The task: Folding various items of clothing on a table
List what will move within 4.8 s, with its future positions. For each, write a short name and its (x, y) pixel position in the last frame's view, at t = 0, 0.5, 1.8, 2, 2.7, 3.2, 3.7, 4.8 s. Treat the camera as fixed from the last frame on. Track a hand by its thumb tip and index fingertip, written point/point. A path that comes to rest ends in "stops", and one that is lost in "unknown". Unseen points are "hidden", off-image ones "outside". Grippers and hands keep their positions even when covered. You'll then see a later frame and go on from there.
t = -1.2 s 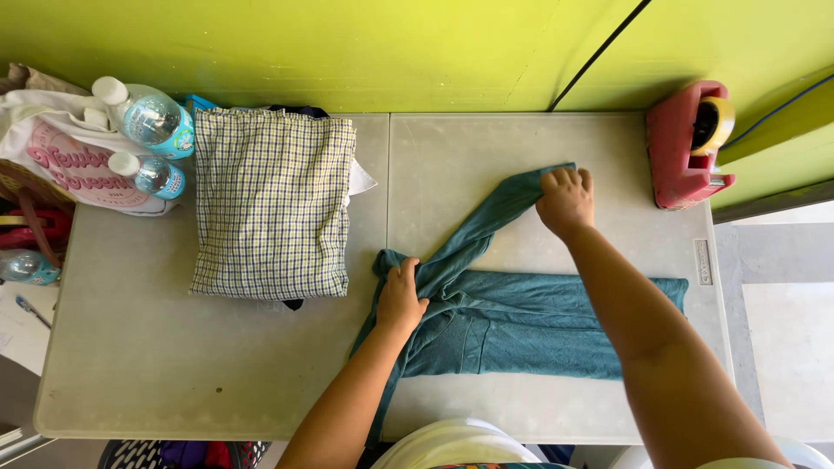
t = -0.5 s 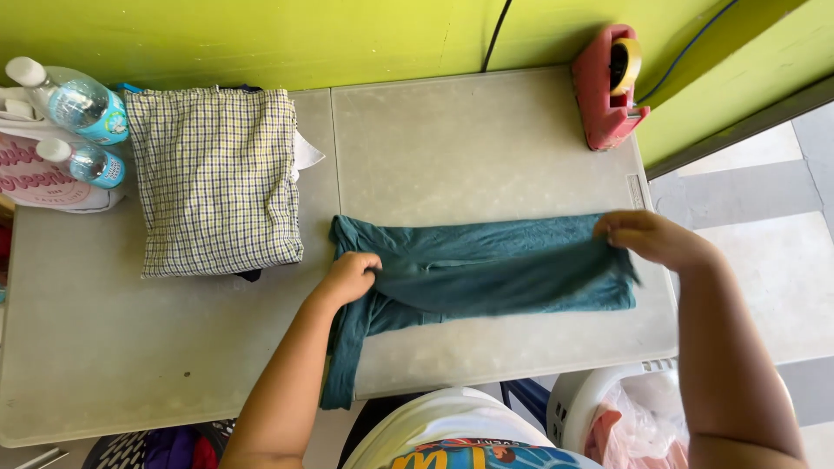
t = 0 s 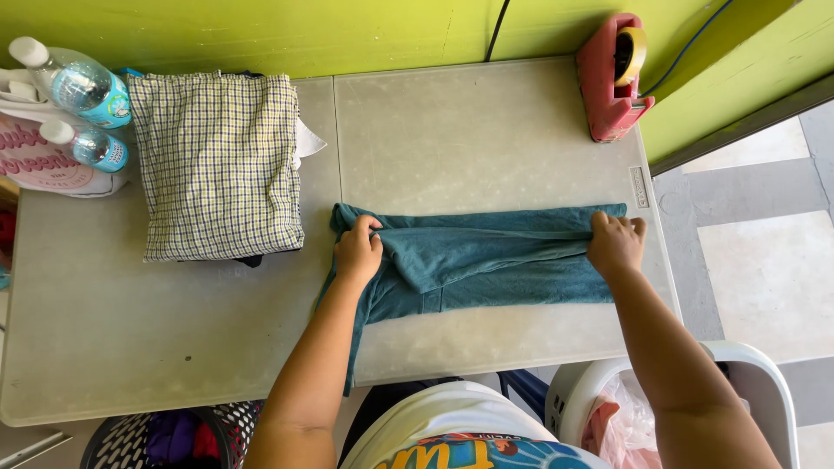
teal long-sleeved shirt: (469, 261) (472, 265) (468, 281) (468, 280) (470, 266) (444, 271) (465, 274) (447, 272)
left hand: (375, 237)/(377, 230) (369, 257)/(365, 235) (396, 297)/(387, 287) (392, 290)/(382, 281) (424, 305)/(426, 278) (392, 313)/(391, 277) (411, 321)/(407, 276) (408, 281)/(384, 247)
right hand: (598, 238)/(599, 231) (605, 246)/(615, 224) (413, 353)/(427, 330) (458, 341)/(457, 323) (582, 261)/(616, 237) (573, 248)/(603, 259) (605, 250)/(622, 251) (520, 271)/(542, 262)

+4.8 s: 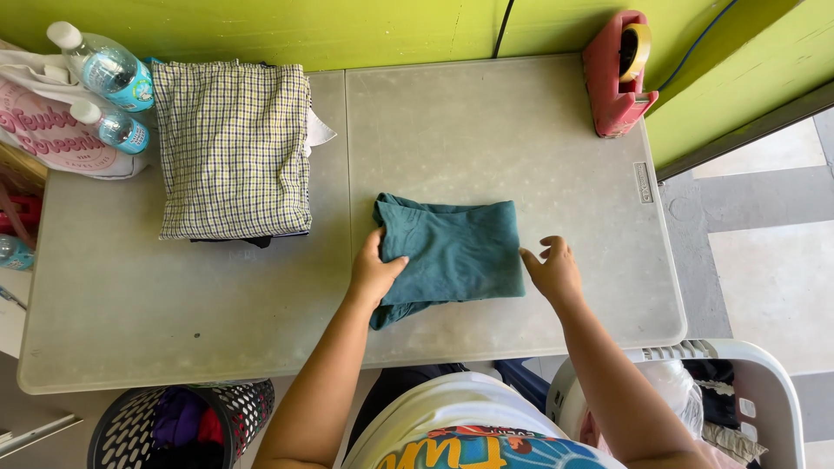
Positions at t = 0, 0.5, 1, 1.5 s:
teal long-sleeved shirt: (447, 253) (443, 252) (374, 294) (321, 331)
left hand: (409, 260)/(386, 228) (414, 274)/(403, 257) (331, 239)/(363, 235) (178, 232)/(256, 206)
right hand: (519, 254)/(541, 247) (483, 242)/(493, 230) (382, 427)/(370, 407) (367, 270)/(354, 264)

